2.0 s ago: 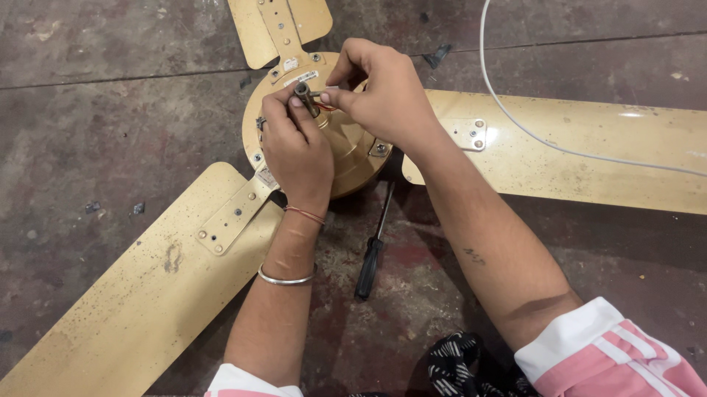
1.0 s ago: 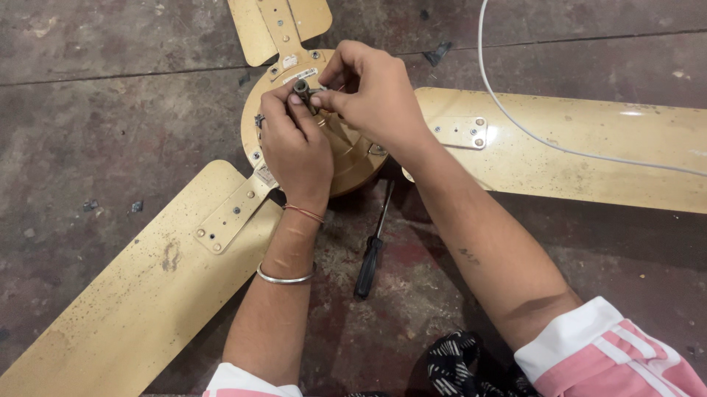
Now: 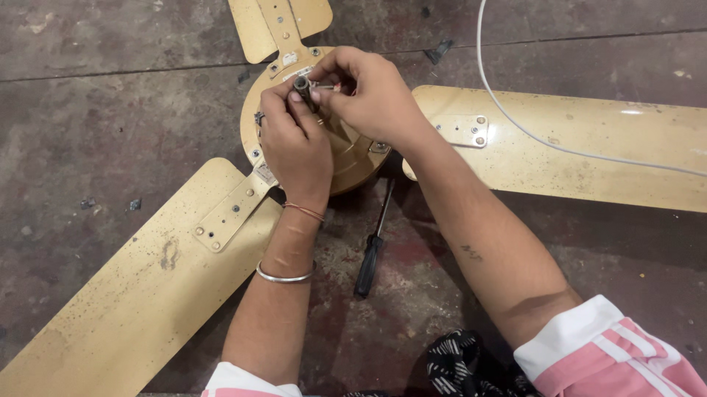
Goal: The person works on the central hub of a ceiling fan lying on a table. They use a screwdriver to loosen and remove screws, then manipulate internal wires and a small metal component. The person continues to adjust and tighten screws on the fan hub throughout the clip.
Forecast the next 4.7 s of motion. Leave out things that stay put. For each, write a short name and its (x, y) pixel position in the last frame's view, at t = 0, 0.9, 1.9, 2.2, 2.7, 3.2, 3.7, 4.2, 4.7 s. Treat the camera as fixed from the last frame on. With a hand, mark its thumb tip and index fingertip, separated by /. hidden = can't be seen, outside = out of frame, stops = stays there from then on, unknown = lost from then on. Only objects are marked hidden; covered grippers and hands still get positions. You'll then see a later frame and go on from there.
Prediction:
right hand: (316, 94)/(317, 78) (328, 88)/(315, 78) (314, 86)/(315, 79) (313, 88)/(315, 75) (307, 93)/(307, 74) (315, 95)/(313, 71) (319, 100)/(318, 81) (316, 93)/(316, 72) (330, 93)/(316, 69)

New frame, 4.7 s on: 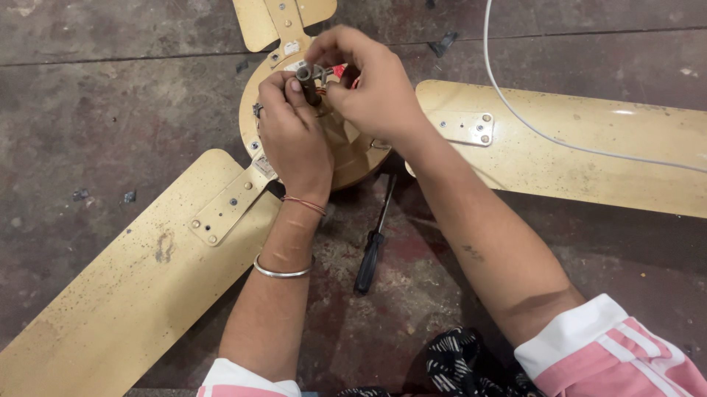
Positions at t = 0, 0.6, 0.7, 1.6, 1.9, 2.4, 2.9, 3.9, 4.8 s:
right hand: (336, 82)/(321, 57) (323, 77)/(320, 61) (323, 79)/(317, 63) (319, 76)/(321, 57) (322, 80)/(324, 61) (320, 68)/(317, 33) (318, 60)/(321, 32) (347, 30)/(340, 28) (325, 59)/(322, 51)

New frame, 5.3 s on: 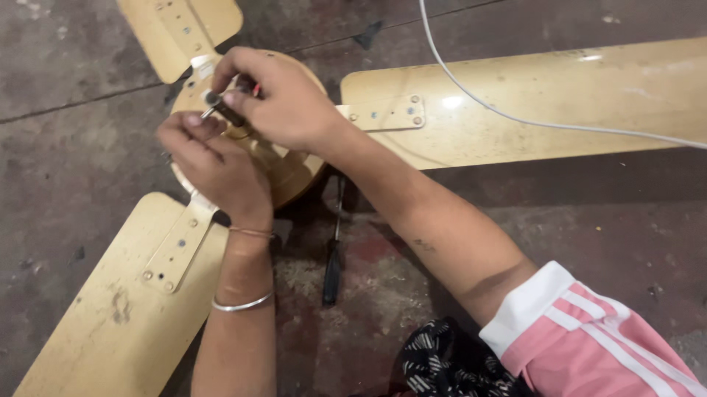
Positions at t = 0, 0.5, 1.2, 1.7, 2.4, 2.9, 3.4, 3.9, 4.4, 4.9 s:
long steel bolt: (212, 109) (213, 110) (360, 252) (357, 246) (349, 257) (348, 262) (340, 257) (334, 250) stops
small square metal clamp: (233, 85) hidden hidden hidden (368, 194) stops
left hand: (196, 113)/(202, 119) (188, 111)/(199, 120) (361, 240)/(348, 232) (354, 249)/(341, 231) (356, 245)/(341, 228) (361, 240)/(350, 227) (355, 231)/(346, 222) (338, 223)/(331, 218) (308, 188)/(304, 196) (309, 178)/(302, 157)
right hand: (228, 95)/(222, 84) (315, 160)/(303, 151) (336, 179)/(330, 178) (364, 216)/(343, 192) (426, 253)/(416, 226) (396, 254)/(388, 227) (363, 206)/(359, 180) (355, 104)/(369, 83) (326, 174)/(316, 147) (319, 163)/(313, 133)

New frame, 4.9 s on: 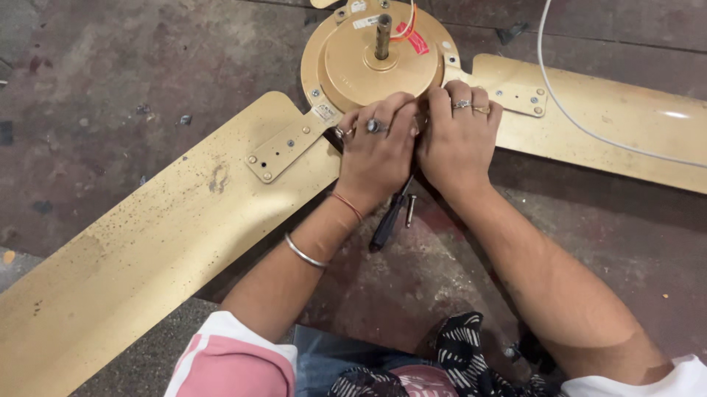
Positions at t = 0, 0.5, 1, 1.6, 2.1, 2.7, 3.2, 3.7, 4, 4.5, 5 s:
black-handled screwdriver: (397, 204) (397, 204) (414, 208) (411, 202) (410, 203) (665, 88) (518, 36) (463, 15) (465, 26) (462, 41) (477, 41)
left hand: (413, 131)/(418, 106) (410, 134)/(416, 118) (401, 129)/(412, 125) (403, 123)/(414, 119) (417, 124)/(423, 114) (430, 123)/(418, 100) (431, 115)/(418, 89) (433, 110)/(417, 78) (433, 114)/(419, 76) (434, 117)/(421, 83) (434, 118)/(423, 85)
right hand: (424, 121)/(434, 88) (425, 123)/(426, 103) (419, 242)/(399, 217) (417, 224)/(397, 210) (419, 218)/(391, 207) (569, 58)/outside (503, 44)/outside (476, 37)/outside (486, 30)/outside (474, 27)/(491, 18) (510, 24)/(499, 18)

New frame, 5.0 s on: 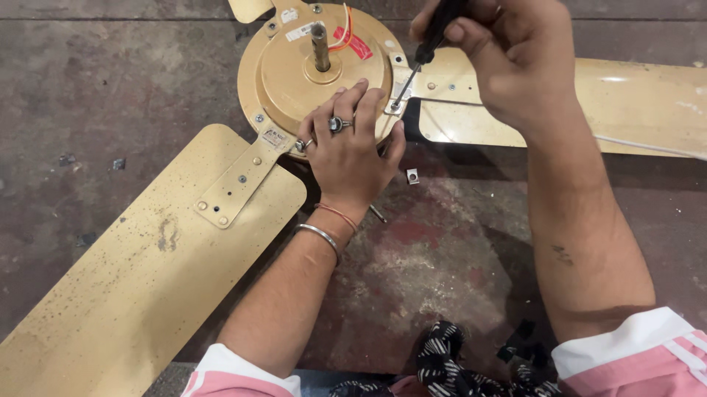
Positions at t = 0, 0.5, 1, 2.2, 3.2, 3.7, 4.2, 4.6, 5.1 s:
black-handled screwdriver: (428, 50) (439, 39) (443, 37) (433, 43) (449, 40) (438, 44) (439, 43) (442, 43) (435, 51)
right hand: (456, 23)/(444, 18) (440, 8)/outside (453, 4)/outside (425, 25)/outside (442, 11)/outside (432, 21)/outside (436, 19)/(448, 1) (438, 13)/(450, 13) (434, 35)/(440, 15)

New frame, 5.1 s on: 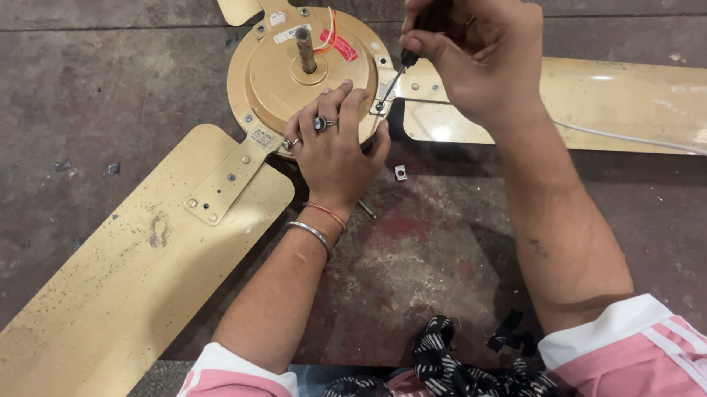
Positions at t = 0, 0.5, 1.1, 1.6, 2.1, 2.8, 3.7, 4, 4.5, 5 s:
right hand: (412, 35)/(416, 15) (414, 18)/(431, 7) (425, 19)/(439, 15) (408, 20)/(438, 12) (418, 18)/(438, 6) (416, 21)/(435, 5) (414, 21)/(432, 16) (417, 22)/(427, 9) (412, 33)/(410, 22) (423, 23)/(440, 14)

